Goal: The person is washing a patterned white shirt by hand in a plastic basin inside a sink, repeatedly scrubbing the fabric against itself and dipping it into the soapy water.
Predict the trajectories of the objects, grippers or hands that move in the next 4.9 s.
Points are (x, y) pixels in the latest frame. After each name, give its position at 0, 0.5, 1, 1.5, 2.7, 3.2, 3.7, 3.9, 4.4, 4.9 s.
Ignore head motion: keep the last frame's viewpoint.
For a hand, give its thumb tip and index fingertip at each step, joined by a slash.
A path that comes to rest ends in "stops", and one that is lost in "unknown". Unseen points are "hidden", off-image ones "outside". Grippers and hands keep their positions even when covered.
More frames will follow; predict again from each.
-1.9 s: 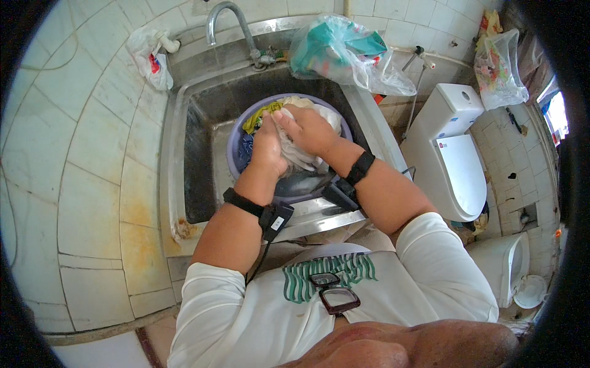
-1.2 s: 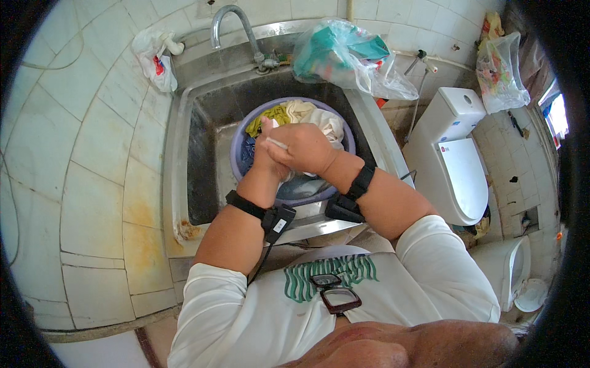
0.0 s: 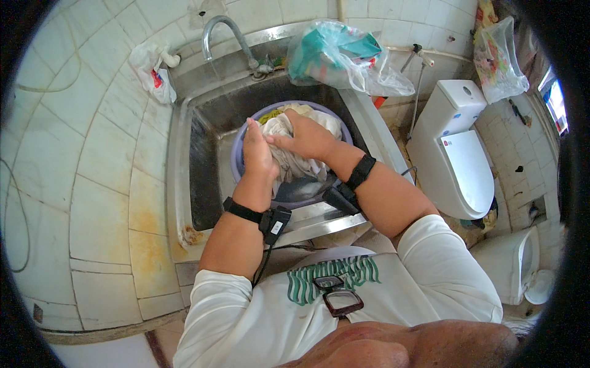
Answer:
white shirt with colorful print: (290, 156) (277, 149) (278, 151) (298, 158) (278, 142) (294, 158) (288, 158) (287, 158) (288, 160) (287, 146)
left hand: (247, 120)/(268, 119) (256, 121)/(280, 123) (266, 122)/(288, 122) (284, 122)/(293, 120) (239, 117)/(233, 111) (281, 162)/(285, 155) (286, 180)/(290, 178) (287, 183)/(289, 180) (287, 184)/(290, 181) (265, 130)/(259, 129)
right hand: (271, 140)/(285, 118) (267, 147)/(273, 131) (266, 145)/(273, 136) (288, 115)/(292, 122) (297, 117)/(292, 111) (306, 138)/(298, 137) (319, 176)/(310, 171) (320, 178)/(314, 172) (321, 183)/(315, 172) (296, 130)/(298, 119)

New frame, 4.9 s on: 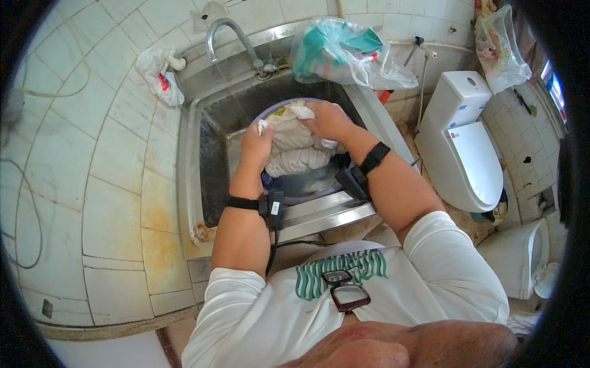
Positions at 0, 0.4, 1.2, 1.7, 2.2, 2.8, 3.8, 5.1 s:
white shirt with colorful print: (295, 143) (295, 152) (291, 148) (298, 151) (308, 149) (305, 149) (294, 151) (309, 149)
left hand: (273, 127)/(267, 126) (269, 119)/(279, 117) (269, 118)/(292, 116) (263, 119)/(287, 117) (273, 118)/(297, 117) (281, 118)/(303, 118) (272, 119)/(291, 114) (284, 118)/(305, 116)
right hand: (303, 126)/(304, 116) (277, 137)/(278, 128) (276, 130)/(288, 130) (280, 124)/(285, 122) (290, 113)/(298, 119) (289, 113)/(297, 115) (276, 131)/(287, 130) (292, 112)/(303, 118)

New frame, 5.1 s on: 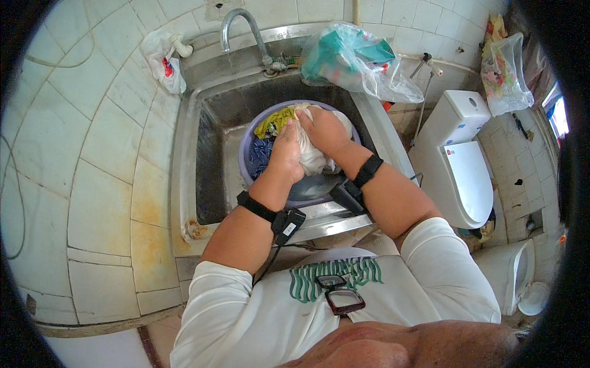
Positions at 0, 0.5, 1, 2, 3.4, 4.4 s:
white shirt with colorful print: (311, 153) (308, 153) (306, 152) (290, 146) (290, 148) (292, 142)
left hand: (288, 119)/(310, 119) (286, 118)/(306, 116) (283, 119)/(305, 119) (233, 112)/(243, 109) (259, 116)/(263, 107) (251, 137)/(251, 129)
right hand: (298, 113)/(308, 120) (296, 117)/(303, 117) (294, 119)/(301, 122) (295, 115)/(300, 114) (315, 157)/(306, 134) (327, 96)/(325, 103)

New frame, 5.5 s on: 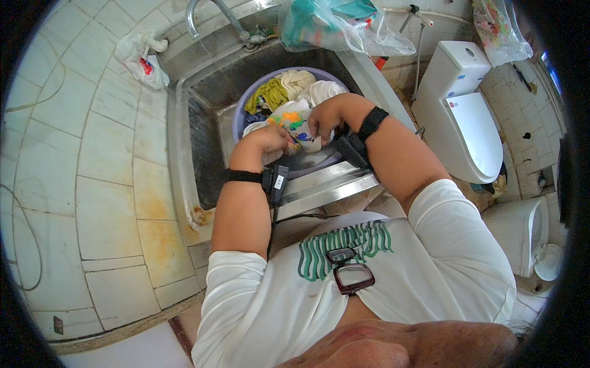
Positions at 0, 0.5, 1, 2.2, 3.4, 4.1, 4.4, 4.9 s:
white shirt with colorful print: (292, 124) (296, 126) (290, 108) (300, 122) (295, 116) (298, 119) stops
left hand: (286, 150)/(290, 147) (288, 156)/(287, 149) (259, 94)/(256, 101) (271, 91)/(285, 85) (258, 84)/(271, 92) (265, 88)/(284, 83) (267, 90)/(287, 85) (284, 83)/(298, 81)
right hand: (325, 144)/(316, 136) (327, 137)/(319, 128) (304, 68)/(305, 64) (274, 92)/(281, 85) (279, 89)/(285, 84) (278, 88)/(283, 81) (273, 94)/(278, 84) (291, 68)/(290, 72)

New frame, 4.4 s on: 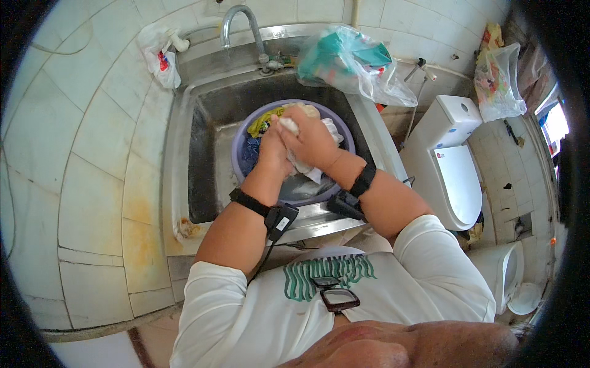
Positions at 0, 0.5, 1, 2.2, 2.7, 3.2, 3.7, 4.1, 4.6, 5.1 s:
white shirt with colorful print: (299, 155) (303, 152) (290, 143) (302, 166) (304, 167) (298, 139) (279, 138) (280, 126) (287, 154) (296, 152)
left hand: (277, 117)/(296, 116) (297, 115)/(309, 115) (263, 107)/(267, 106) (273, 115)/(297, 117) (278, 114)/(301, 116) (276, 111)/(270, 107) (226, 102)/(220, 103) (219, 101)/(216, 99) (263, 134)/(263, 124) (287, 180)/(289, 174)
right hand: (285, 123)/(290, 114) (306, 101)/(303, 105) (290, 118)/(292, 123) (277, 139)/(286, 135) (279, 132)/(290, 132) (310, 97)/(314, 111) (309, 134)/(315, 125) (327, 93)/(328, 86) (314, 135)/(308, 127) (323, 179)/(313, 174)

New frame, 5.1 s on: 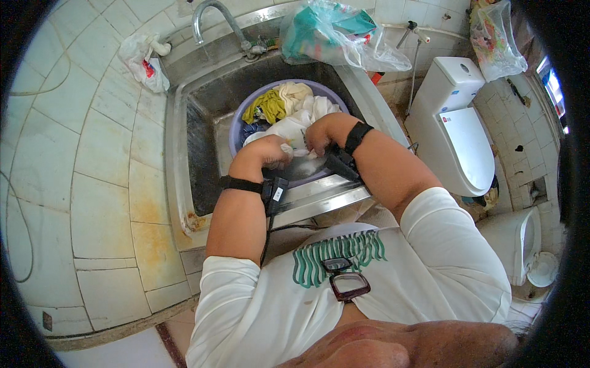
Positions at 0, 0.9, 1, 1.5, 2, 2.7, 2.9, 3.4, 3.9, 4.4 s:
white shirt with colorful print: (293, 132) (291, 124) (289, 120) (289, 127) (284, 126) (293, 138) stops
left hand: (287, 162)/(289, 154) (269, 109)/(267, 106) (267, 104)/(266, 102) (264, 96)/(277, 97) (249, 98)/(268, 96) (263, 105)/(285, 102) (269, 103)/(290, 103) (272, 104)/(294, 102) (269, 106)/(290, 102) (265, 102)/(287, 97)
right hand: (324, 155)/(314, 152) (303, 73)/(301, 78) (303, 70)/(300, 77) (277, 104)/(279, 97) (272, 118)/(277, 109) (270, 114)/(281, 105) (276, 105)/(286, 98) (278, 106)/(287, 96) stops

